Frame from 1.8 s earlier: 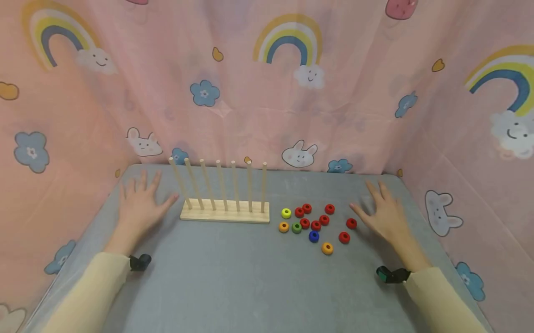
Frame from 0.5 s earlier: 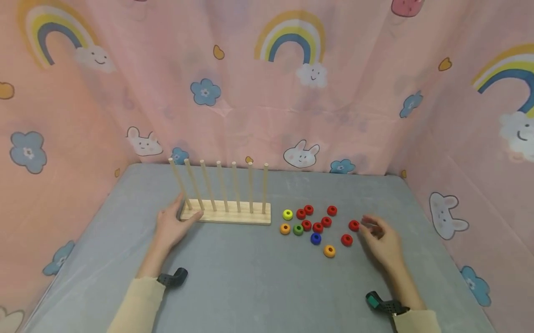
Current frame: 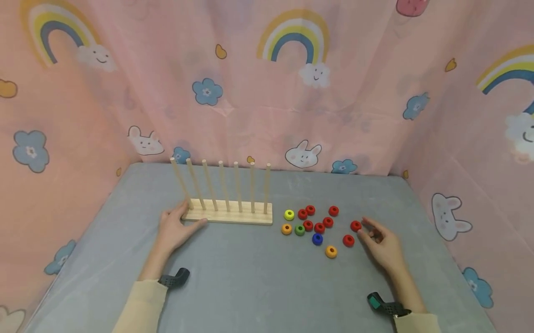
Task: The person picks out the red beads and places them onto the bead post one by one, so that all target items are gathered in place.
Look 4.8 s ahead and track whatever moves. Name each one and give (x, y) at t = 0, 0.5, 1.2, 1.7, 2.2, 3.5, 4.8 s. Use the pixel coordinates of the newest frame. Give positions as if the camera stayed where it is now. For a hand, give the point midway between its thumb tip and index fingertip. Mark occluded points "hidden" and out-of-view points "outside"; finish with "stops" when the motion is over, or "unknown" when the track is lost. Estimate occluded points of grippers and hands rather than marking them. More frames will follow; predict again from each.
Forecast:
red wooden bead: (355, 226) (356, 226) (354, 225) (354, 226) (354, 225) (352, 221) (342, 213)
right hand: (366, 224) (364, 224) (362, 225) (361, 225) (362, 224) (357, 220) (347, 213)

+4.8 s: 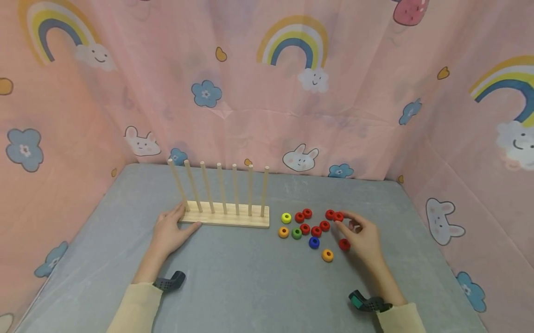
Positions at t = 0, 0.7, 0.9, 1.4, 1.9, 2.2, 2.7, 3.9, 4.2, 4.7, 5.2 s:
red wooden bead: (339, 216) (331, 211) (330, 210) (324, 207) (319, 205) (316, 203) (312, 200) (298, 194) (295, 192) (290, 189) (285, 186)
right hand: (344, 216) (337, 211) (335, 210) (330, 207) (325, 204) (323, 203) (318, 200) (305, 194) (301, 191) (297, 190) (292, 186)

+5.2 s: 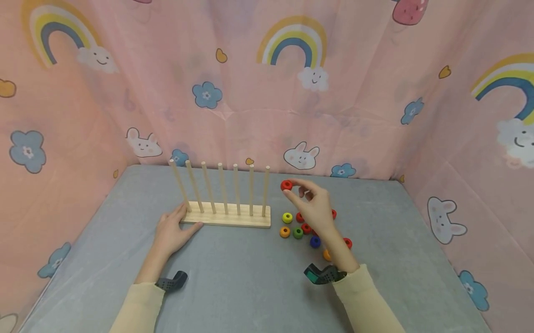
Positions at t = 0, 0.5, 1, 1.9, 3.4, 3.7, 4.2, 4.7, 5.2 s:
red wooden bead: (286, 186) (282, 182) (279, 176) (275, 167) (268, 169) (268, 169) (268, 169) (263, 214) (263, 214)
right hand: (293, 185) (288, 182) (286, 176) (282, 168) (274, 170) stops

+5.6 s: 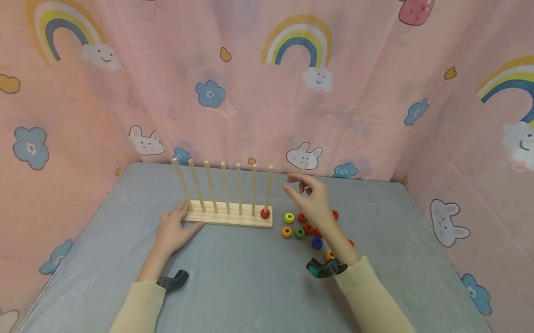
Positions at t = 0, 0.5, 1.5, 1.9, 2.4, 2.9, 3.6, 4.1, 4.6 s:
right hand: (292, 181) (318, 196) (358, 233) (356, 239) (354, 245) (354, 245) (354, 244) (356, 242) (358, 239)

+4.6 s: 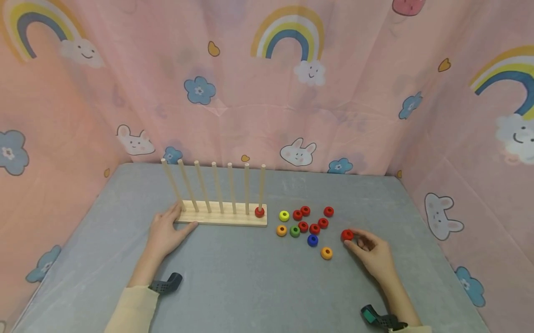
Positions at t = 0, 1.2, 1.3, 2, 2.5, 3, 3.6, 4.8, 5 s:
red wooden bead: (347, 235) (333, 217) (332, 215) (319, 210) (311, 205) (299, 200) (289, 193) (274, 170) (272, 167)
right hand: (353, 236) (339, 217) (337, 216) (325, 210) (318, 205) (305, 201) (295, 194) (281, 171) (279, 168)

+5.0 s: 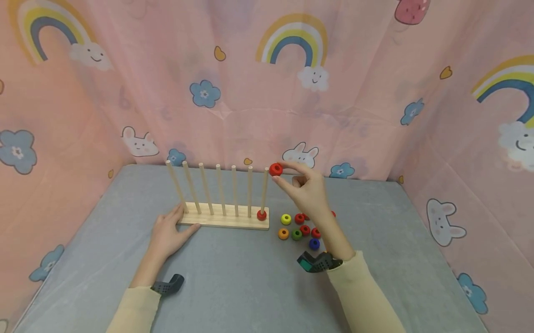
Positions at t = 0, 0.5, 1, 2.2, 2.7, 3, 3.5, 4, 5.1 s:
red wooden bead: (275, 169) (268, 167) (266, 169) (266, 172) (266, 172) (262, 211) stops
right hand: (282, 170) (276, 167) (273, 170) (273, 172) (273, 173) (273, 173) (273, 174) (284, 184) (334, 204)

